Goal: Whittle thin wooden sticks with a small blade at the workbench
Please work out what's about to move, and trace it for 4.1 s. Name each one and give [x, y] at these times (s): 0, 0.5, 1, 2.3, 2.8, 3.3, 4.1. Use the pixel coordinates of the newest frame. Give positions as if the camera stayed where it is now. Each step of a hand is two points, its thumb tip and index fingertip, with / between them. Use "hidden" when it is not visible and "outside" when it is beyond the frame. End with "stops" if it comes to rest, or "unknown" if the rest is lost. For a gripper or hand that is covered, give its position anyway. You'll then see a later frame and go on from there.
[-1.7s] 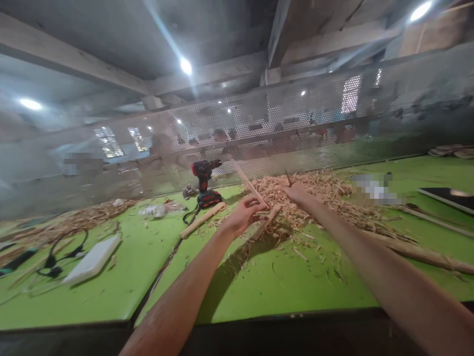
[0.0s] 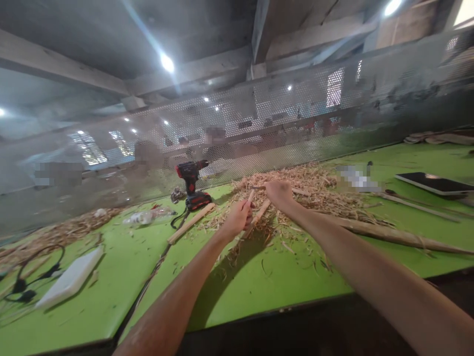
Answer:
thin wooden stick: [250, 201] [248, 194] [256, 196] [249, 191] [252, 193] [248, 185] [254, 194]
left hand: [255, 201]/[255, 209] [253, 195]/[253, 204] [259, 201]/[259, 208] [252, 197]/[247, 200] [258, 201]/[252, 203] [251, 192]/[245, 196] [259, 197]/[254, 203]

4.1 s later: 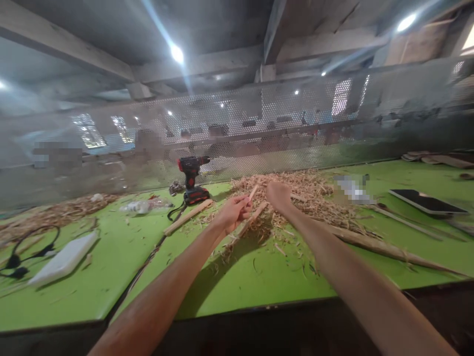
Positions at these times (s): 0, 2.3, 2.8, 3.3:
thin wooden stick: [252, 195] [224, 196] [209, 230] [214, 265]
left hand: [256, 199]/[251, 203] [232, 215]/[228, 220] [223, 254]/[216, 259] [216, 304]/[222, 281]

